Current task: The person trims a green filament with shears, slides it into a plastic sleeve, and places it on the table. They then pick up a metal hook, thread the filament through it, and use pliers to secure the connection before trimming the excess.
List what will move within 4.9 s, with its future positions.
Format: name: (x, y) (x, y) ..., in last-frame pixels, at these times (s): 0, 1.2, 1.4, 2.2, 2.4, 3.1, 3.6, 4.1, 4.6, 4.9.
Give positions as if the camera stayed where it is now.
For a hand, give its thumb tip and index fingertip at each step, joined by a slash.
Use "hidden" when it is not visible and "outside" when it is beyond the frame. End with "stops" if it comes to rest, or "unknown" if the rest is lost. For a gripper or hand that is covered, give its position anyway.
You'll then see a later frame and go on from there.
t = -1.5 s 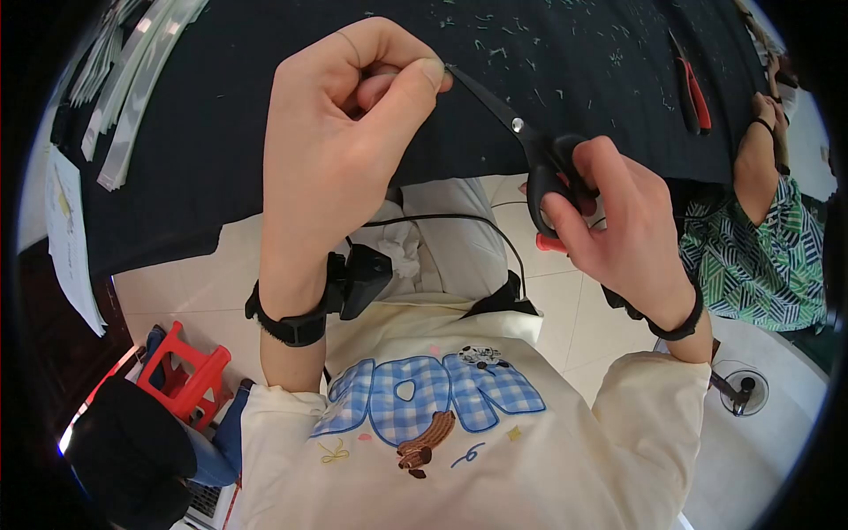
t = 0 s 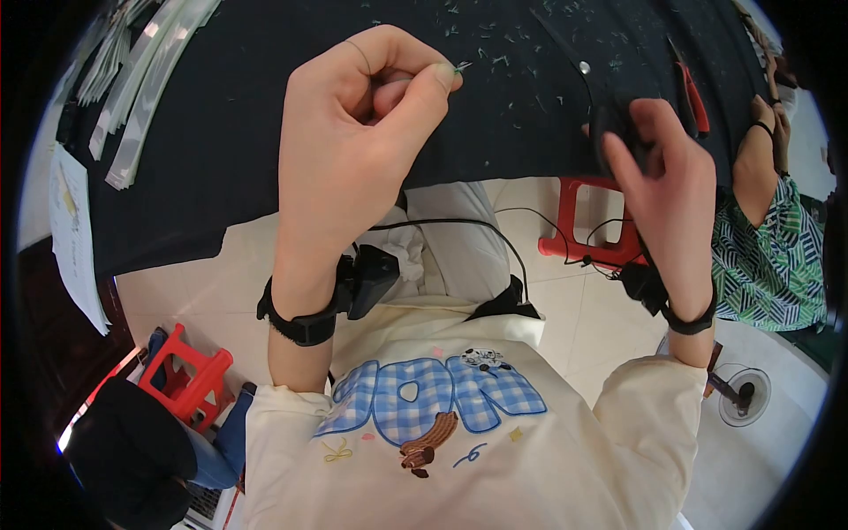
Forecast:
black scissors: (594, 87) (567, 25) (584, 29) (594, 54) stops
green filament with metal hook: (460, 68) (479, 74) (467, 71) (765, 131) hidden hidden hidden hidden hidden hidden
left hand: (446, 77)/(448, 80) (449, 92)/(453, 94) (446, 79)/(456, 86) (604, 147)/(800, 190) unknown
right hand: (607, 140)/(634, 119) (573, 66)/(585, 50) (607, 65)/(622, 50) (761, 116)/(718, 65) unknown

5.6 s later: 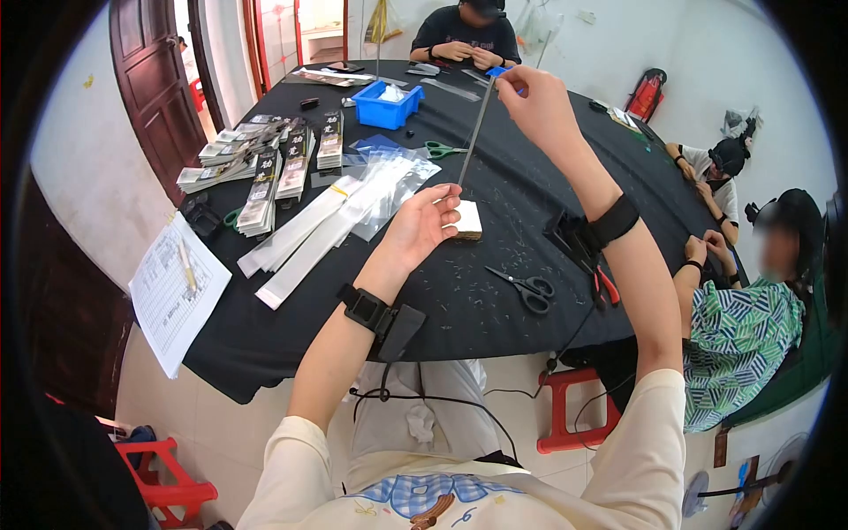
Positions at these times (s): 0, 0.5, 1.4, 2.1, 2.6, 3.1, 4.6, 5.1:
clear plastic sleeve: hidden hidden hidden (310, 256) (302, 293) (283, 252) (558, 178) (550, 162)
right hand: (499, 81)/(503, 86) (502, 83)/(502, 86) (500, 75)/(506, 67) (332, 268)/(320, 256) (321, 285)/(319, 283) (315, 270)/(315, 259) (572, 180)/(566, 180) (567, 157)/(559, 155)

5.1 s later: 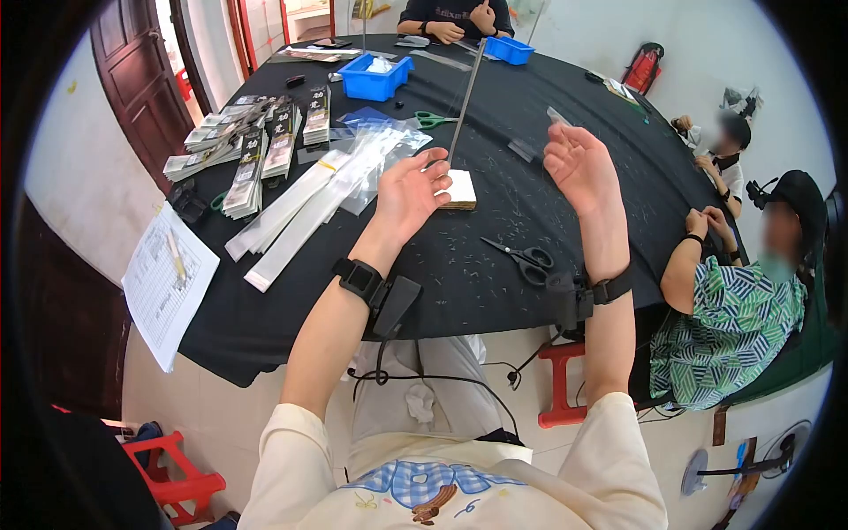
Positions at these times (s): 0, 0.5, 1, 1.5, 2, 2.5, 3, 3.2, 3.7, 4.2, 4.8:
clear plastic sleeve: (547, 127) (541, 80) (555, 19) outside outside (517, 13) (499, 18) (493, 23) (495, 21) (480, 58) (467, 89)
right hand: (565, 122)/(557, 119) (550, 68)/(541, 73) (527, 22)/(526, 32) (488, 13)/(494, 22) (481, 20)/(491, 31) (476, 29)/(491, 40) (474, 39)/(485, 41) (471, 48)/(481, 52) (462, 76)/(466, 76) (453, 114)/(453, 111) (447, 150)/(453, 140)

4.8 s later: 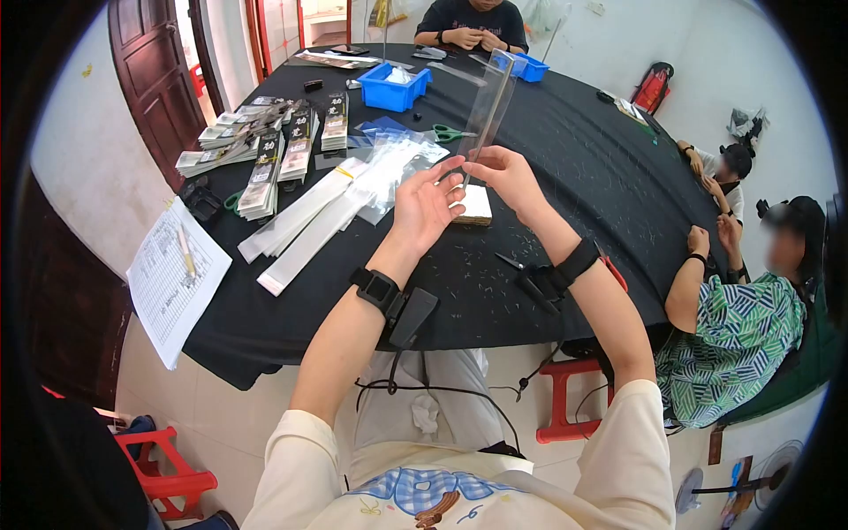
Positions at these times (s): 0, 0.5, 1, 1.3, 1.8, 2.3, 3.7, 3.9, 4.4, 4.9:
green filament with metal hook: (488, 121) (488, 120) (490, 118) (508, 143) (553, 213) (485, 299) (443, 302) (413, 264) hidden hidden
clear plastic sleeve: (490, 106) (488, 115) (494, 121) (510, 48) (524, 201) (445, 261) (435, 262) (416, 241) (387, 175) (402, 177)
left hand: (436, 167)/(462, 159) (435, 166)/(462, 160) (436, 165)/(462, 160) (436, 165)/(461, 160) (544, 280)/(549, 244) (468, 288)/(481, 287) (435, 305)/(442, 312) (416, 297)/(420, 299) (308, 277)/(294, 253) (292, 273)/(291, 267)
right hand: (468, 164)/(473, 155) (511, 61)/(508, 59) (509, 56)/(505, 56) outside (588, 218)/(577, 204) (516, 316)/(508, 303) (452, 250)/(432, 251) (414, 225)/(407, 225) (413, 157)/(415, 161) (473, 307)/(465, 295)

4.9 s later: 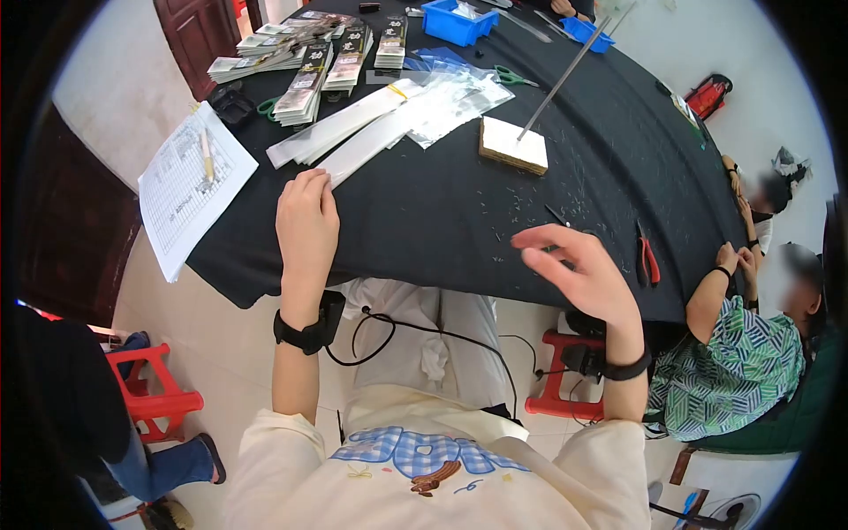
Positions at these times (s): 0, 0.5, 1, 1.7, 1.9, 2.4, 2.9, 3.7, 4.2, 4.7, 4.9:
green filament with metal hook: hidden hidden hidden hidden (584, 192) (576, 186) (589, 176) (556, 231) stops
left hand: (326, 185)/(326, 179) (338, 187)/(336, 176) (432, 220)/(424, 195) (432, 220)/(426, 200) (431, 220)/(428, 201) (432, 220)/(429, 201) (444, 220)/(450, 197) (546, 234)/(553, 229) (542, 235)/(551, 231) stops
right hand: (530, 255)/(521, 240) (595, 262)/(604, 244) (604, 261)/(612, 247) (590, 187)/(595, 185) (585, 185)/(590, 187) (579, 182)/(589, 191) (592, 179)/(591, 188) (562, 232)/(556, 243) (561, 230)/(551, 235) (564, 251)/(568, 239) (559, 249)/(561, 240)

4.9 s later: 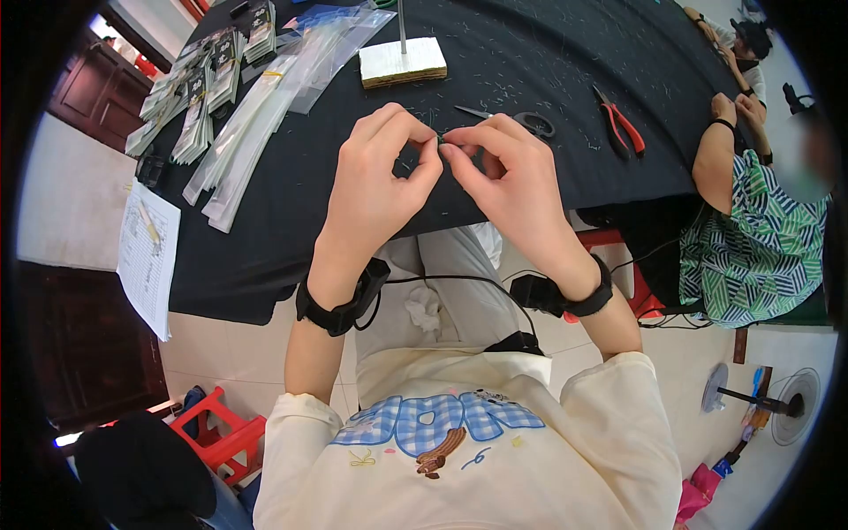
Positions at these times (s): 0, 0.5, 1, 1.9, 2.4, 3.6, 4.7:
green filament with metal hook: (440, 139) (441, 138) (440, 141) (440, 151) (451, 149) (461, 166) (457, 174)
left hand: (429, 145)/(423, 143) (433, 147)/(427, 146) (425, 146)/(426, 139) (413, 149)/(416, 137) (398, 181)/(409, 165) (402, 195)/(397, 189) (374, 250)/(402, 263)
right hand: (454, 155)/(455, 142) (452, 154)/(449, 143) (456, 158)/(452, 147) (469, 169)/(467, 161) (517, 140)/(518, 134) (528, 148)/(526, 139) (505, 152)/(509, 146)

